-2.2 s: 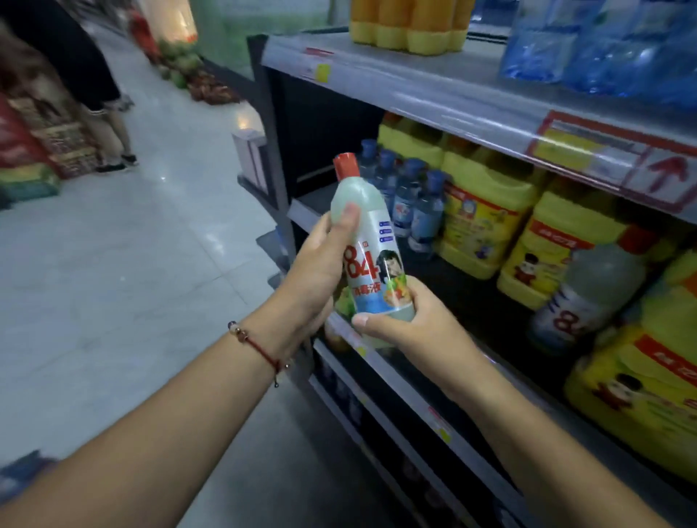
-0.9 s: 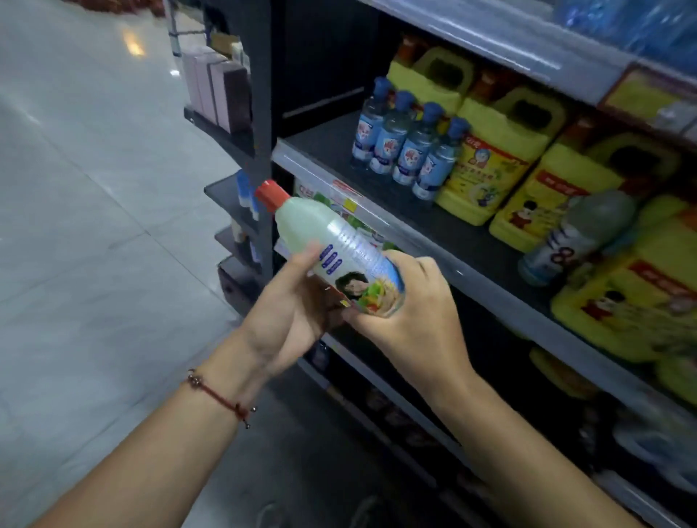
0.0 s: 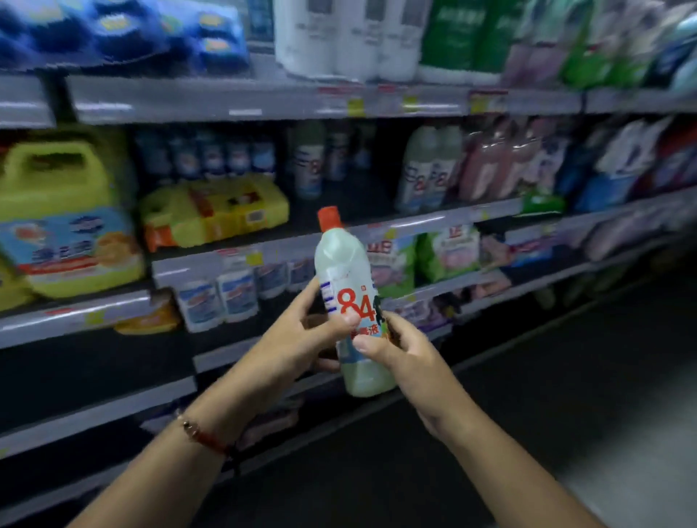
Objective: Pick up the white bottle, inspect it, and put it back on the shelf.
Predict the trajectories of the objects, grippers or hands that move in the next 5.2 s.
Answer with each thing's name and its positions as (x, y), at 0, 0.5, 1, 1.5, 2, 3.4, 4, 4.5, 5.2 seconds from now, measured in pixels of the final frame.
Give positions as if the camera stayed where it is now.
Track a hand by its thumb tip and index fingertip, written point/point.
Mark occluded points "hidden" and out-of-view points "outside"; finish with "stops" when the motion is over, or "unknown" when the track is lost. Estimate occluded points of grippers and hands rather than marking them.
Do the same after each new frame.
white 84 disinfectant bottle with red cap: (352, 305) (394, 216) (381, 166) (390, 170) stops
left hand: (369, 316)/(353, 273) (419, 228)/(389, 213) (392, 185)/(381, 162) (398, 189)/(380, 163) (357, 237)/(331, 224) outside outside outside outside
right hand: (353, 343)/(351, 318) (414, 257)/(416, 238) (389, 209)/(392, 182) (395, 222)/(399, 187) (375, 236)/(356, 219) outside outside outside outside

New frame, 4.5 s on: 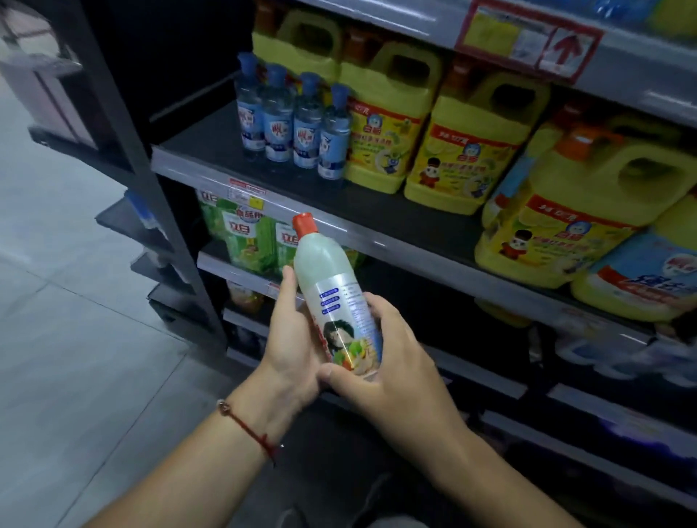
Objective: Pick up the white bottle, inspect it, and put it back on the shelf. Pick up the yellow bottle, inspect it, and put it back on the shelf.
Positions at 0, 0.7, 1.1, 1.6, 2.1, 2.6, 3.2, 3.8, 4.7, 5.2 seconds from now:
white 84 disinfectant bottle with red cap: (337, 299) (479, 373) (631, 416) outside outside outside outside stops
left hand: (294, 263)/(364, 287) (474, 440)/(496, 335) (646, 467)/(634, 354) outside outside outside outside outside outside outside
right hand: (319, 371)/(354, 288) (411, 436)/(388, 383) (569, 444)/(577, 408) outside outside outside outside outside outside outside

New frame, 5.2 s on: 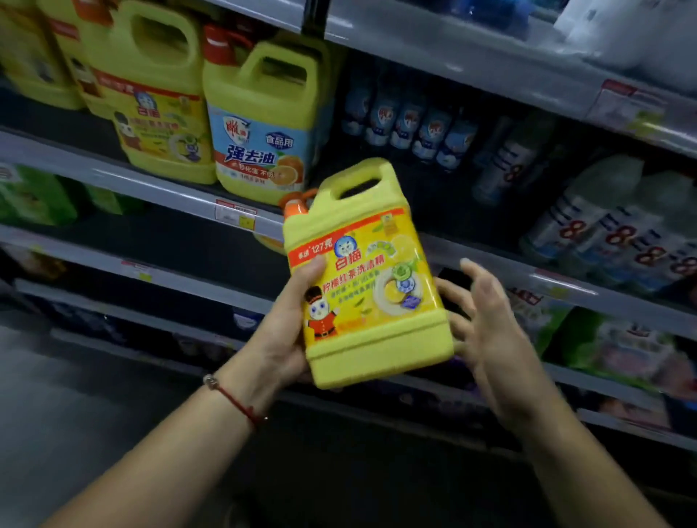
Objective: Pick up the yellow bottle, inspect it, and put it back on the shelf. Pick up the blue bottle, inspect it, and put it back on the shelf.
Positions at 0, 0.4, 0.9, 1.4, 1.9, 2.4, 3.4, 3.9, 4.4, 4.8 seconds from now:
yellow detergent jug with orange cap: (365, 278) (322, 364) (315, 374) outside outside (35, 52) (42, 56) stops
left hand: (326, 260)/(353, 271) (261, 334)/(319, 338) (366, 437)/(294, 283) outside outside (3, 67)/(5, 37) outside outside outside outside
right hand: (460, 272)/(445, 253) (326, 361)/(373, 264) unknown

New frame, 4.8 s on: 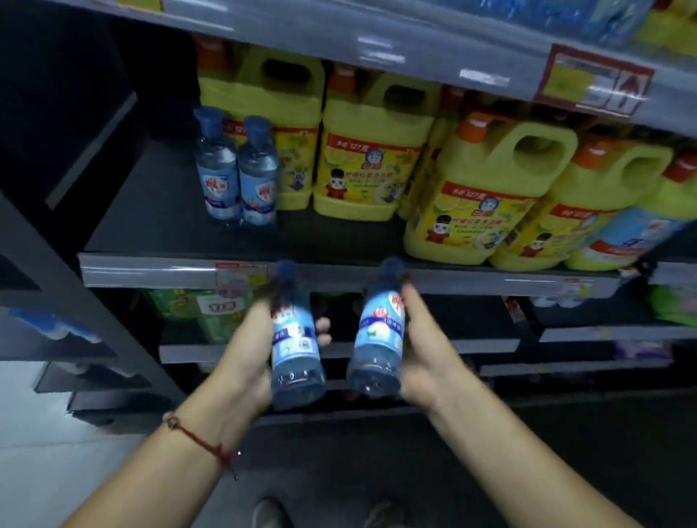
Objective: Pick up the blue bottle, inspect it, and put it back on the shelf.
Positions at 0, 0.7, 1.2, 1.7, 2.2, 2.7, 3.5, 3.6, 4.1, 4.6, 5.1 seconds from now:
small blue bottle: (380, 330) (646, 464) outside outside (686, 213) outside stops
small blue bottle: (294, 337) (565, 446) (669, 454) (651, 326) (674, 313) outside outside outside outside stops
left hand: (287, 278)/(310, 297) (609, 483)/(610, 408) outside/(693, 455) (694, 334)/(656, 350) outside/(657, 307) outside outside outside/(695, 290) (681, 338)/(662, 298) (541, 391)/(516, 334) (368, 372)/(328, 312)
right hand: (393, 276)/(365, 305) (640, 493)/(664, 439) outside outside (671, 238)/(676, 224) outside outside/(696, 230) (690, 247)/(689, 228) outside (652, 384)/(626, 306) (447, 355)/(422, 278)

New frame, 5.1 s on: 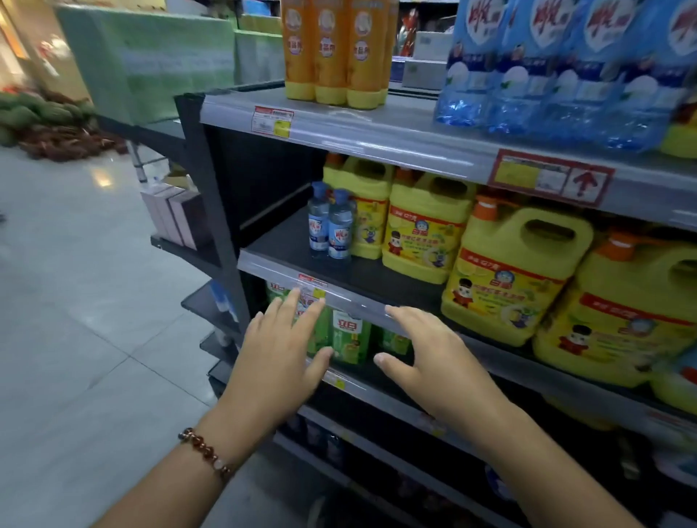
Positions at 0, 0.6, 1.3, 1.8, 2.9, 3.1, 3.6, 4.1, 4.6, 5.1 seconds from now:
small blue bottle: (340, 226) (340, 221) (270, 281) (267, 355) hidden hidden outside outside outside outside
small blue bottle: (319, 220) (317, 212) (232, 278) (240, 370) outside outside outside outside outside outside
left hand: (329, 349)/(319, 297) (320, 243)/(320, 227) (243, 282)/(256, 298) (258, 385)/(261, 388) outside outside outside outside outside outside
right hand: (374, 348)/(383, 293) (326, 245)/(340, 237) (256, 289)/(278, 300) (268, 399)/(293, 366) unknown

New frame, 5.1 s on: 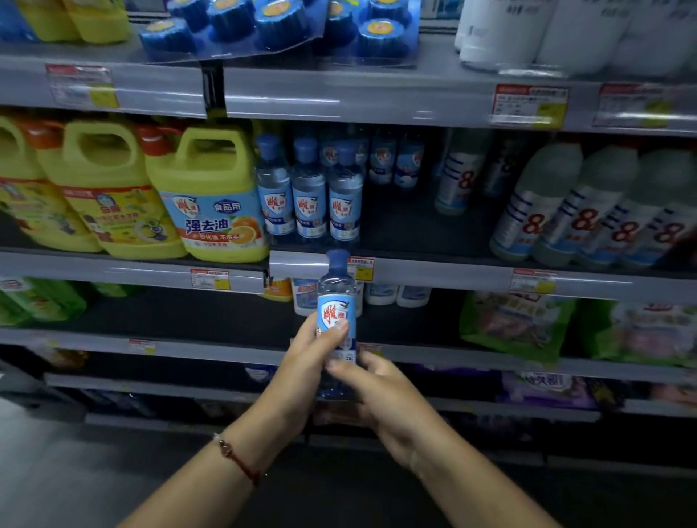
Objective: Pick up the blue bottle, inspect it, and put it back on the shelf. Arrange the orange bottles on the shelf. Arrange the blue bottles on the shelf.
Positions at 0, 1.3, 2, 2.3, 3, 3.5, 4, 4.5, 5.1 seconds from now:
small blue bottle: (337, 321) (375, 199) hidden hidden hidden hidden hidden hidden hidden
left hand: (347, 324)/(355, 316) (302, 331)/(297, 272) outside unknown
right hand: (318, 359)/(318, 351) (353, 288)/(375, 268) outside unknown

